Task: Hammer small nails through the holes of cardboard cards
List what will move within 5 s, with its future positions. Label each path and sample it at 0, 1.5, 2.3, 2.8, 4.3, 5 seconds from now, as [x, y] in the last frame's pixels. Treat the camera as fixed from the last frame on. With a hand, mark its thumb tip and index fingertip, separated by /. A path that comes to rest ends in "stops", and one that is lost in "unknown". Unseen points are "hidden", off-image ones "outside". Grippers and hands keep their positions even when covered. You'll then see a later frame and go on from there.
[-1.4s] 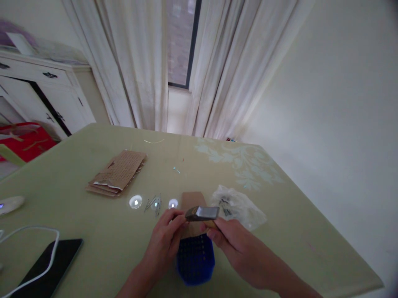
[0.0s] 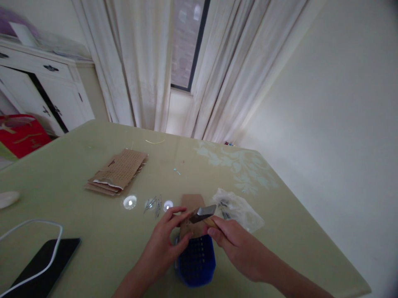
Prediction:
wooden-handled hammer: [215, 224] [225, 231] [225, 231] [226, 234] [217, 237] [217, 238]
small steel nail: hidden hidden [140, 206] [180, 221] stops
left hand: [187, 230]/[193, 213] [172, 213]/[172, 207] [140, 207]/[140, 210] [178, 219]/[179, 222] [183, 222]/[187, 225] [185, 221]/[188, 225]
right hand: [205, 229]/[204, 240] [219, 204]/[208, 205] [219, 205]/[208, 206] [218, 204]/[208, 207] [201, 219]/[204, 212] [200, 219]/[203, 212]

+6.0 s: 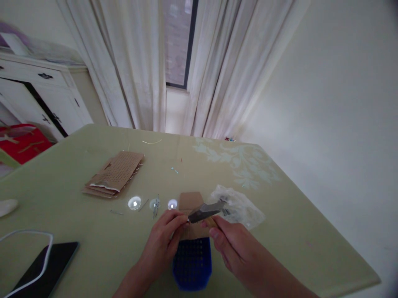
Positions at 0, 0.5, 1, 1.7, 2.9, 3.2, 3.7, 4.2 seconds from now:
wooden-handled hammer: [215, 226] [211, 226] [216, 224] [212, 227] [226, 225] [226, 226] [222, 228] [218, 229]
small steel nail: [117, 213] [117, 213] [117, 213] [117, 213] [117, 213] [118, 205] [189, 209] [187, 214]
left hand: [183, 223]/[191, 223] [184, 223]/[191, 224] [186, 223]/[191, 225] [186, 230]/[191, 217] [126, 204]/[120, 207] [118, 206]/[120, 210] [180, 208]/[186, 208] [185, 213]/[187, 220]
right hand: [206, 230]/[204, 240] [203, 229]/[201, 238] [207, 226]/[203, 236] [202, 228]/[198, 236] [218, 195]/[207, 198] [216, 197]/[206, 199] [204, 215]/[205, 206] [199, 214]/[205, 205]

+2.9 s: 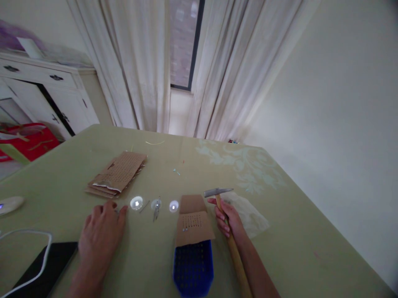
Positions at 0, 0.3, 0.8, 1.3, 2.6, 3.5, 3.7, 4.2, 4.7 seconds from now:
wooden-handled hammer: [228, 232] [228, 233] [223, 235] [219, 236] [219, 237] [221, 226] [218, 225] [214, 225] [211, 225]
small steel nail: [117, 210] [119, 206] [190, 213] [189, 218] [188, 221] [192, 220] [192, 221] [191, 221] hidden
left hand: [127, 205]/[122, 207] [119, 207]/[121, 210] [181, 212]/[186, 212] [186, 217]/[187, 224] [184, 221]/[185, 222] [189, 224]/[195, 225] [189, 223]/[196, 224] [188, 222]/[196, 222] [186, 223]/[196, 220]
right hand: [220, 199]/[209, 202] [218, 202]/[207, 203] [205, 219]/[207, 210] [201, 218]/[206, 209] [200, 219]/[206, 210] [215, 224]/[215, 241] [209, 227]/[214, 246] [206, 224]/[209, 243] [202, 224]/[208, 243]

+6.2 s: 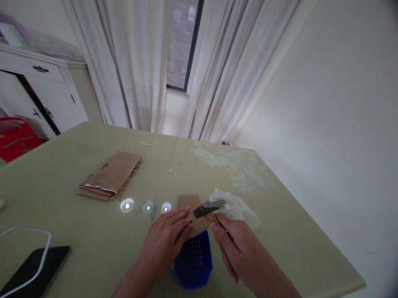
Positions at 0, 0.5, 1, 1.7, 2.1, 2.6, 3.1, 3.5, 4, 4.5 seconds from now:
wooden-handled hammer: [215, 223] [208, 230] [205, 230] [203, 232] [228, 234] [221, 238] [222, 240] [223, 240] [220, 243] [219, 242]
small steel nail: [141, 209] [141, 209] [141, 209] [141, 209] [141, 209] [141, 209] [141, 209] [141, 208] [153, 198] [187, 218]
left hand: [188, 226]/[192, 223] [189, 231]/[191, 215] [188, 231]/[188, 207] [186, 231]/[187, 203] [192, 239]/[181, 198] [182, 226]/[176, 201] [179, 222]/[177, 207] [146, 203]/[142, 203] [154, 201]/[154, 199] [186, 218]/[187, 221]
right hand: [206, 223]/[206, 238] [202, 229]/[200, 244] [198, 228]/[200, 247] [198, 231]/[200, 248] [209, 202]/[216, 207] [203, 219]/[208, 216] [206, 213]/[210, 218] [207, 213]/[209, 218] [203, 215]/[206, 221] [200, 221]/[204, 221]

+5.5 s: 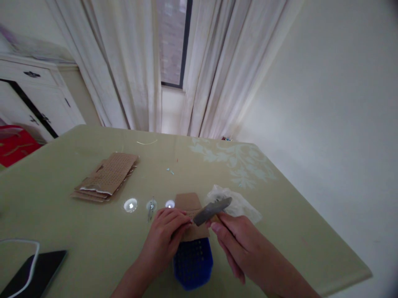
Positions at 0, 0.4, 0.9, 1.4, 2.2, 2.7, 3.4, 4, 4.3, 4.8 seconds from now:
wooden-handled hammer: [219, 225] [214, 222] [211, 224] [215, 227] [207, 227] [221, 229] [218, 233] [214, 236] stops
perforated cardboard card: [194, 228] [194, 228] [194, 227] [191, 228] [187, 227] [191, 222] [192, 226] [187, 228] stops
small steel nail: [192, 222] [191, 221] [191, 223] [189, 225] hidden hidden [188, 225] [183, 228] hidden hidden
small steel nail: hidden hidden hidden hidden hidden [150, 211] [144, 209] [165, 206] [178, 218] [182, 220]
left hand: [188, 222]/[193, 224] [186, 222]/[193, 222] [187, 223]/[192, 223] [191, 232]/[192, 215] [189, 230]/[189, 208] [191, 219]/[189, 214] [147, 209]/[145, 212] [163, 207]/[161, 208] [176, 219]/[175, 223] [179, 221]/[181, 223]
right hand: [208, 224]/[207, 239] [200, 222]/[200, 236] [200, 223]/[198, 236] [202, 223]/[199, 236] [197, 221]/[196, 234] [204, 199]/[203, 207] [203, 199]/[198, 213] [202, 200]/[194, 216] [199, 201]/[191, 217] [199, 202]/[189, 218]

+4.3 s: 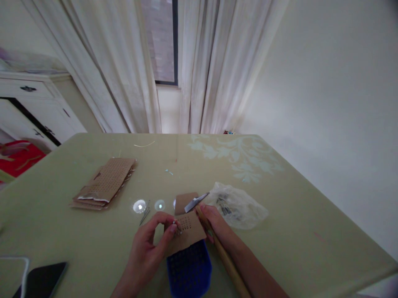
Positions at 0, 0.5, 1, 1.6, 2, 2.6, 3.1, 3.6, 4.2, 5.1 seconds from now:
wooden-handled hammer: [216, 239] [216, 239] [216, 239] [216, 225] [209, 227] [204, 233] [206, 232] [204, 234] [198, 237] [224, 229]
small steel nail: [175, 223] [180, 225] [182, 227] [186, 227] stops
left hand: [174, 223]/[174, 226] [177, 225]/[180, 227] [177, 227]/[181, 228] [183, 229]/[188, 227] [183, 229]/[188, 228] [183, 230]/[190, 228] [183, 229]/[190, 228] [186, 230]/[190, 225] [188, 234]/[190, 219] [149, 212]/[149, 213]
right hand: [198, 202]/[192, 219] [198, 202]/[190, 220] [200, 202]/[193, 218] [205, 223]/[209, 240] [196, 227]/[193, 237] [195, 233]/[190, 240] [193, 233]/[189, 240] [194, 234]/[189, 238] [191, 238]/[185, 232] [208, 195]/[202, 202]

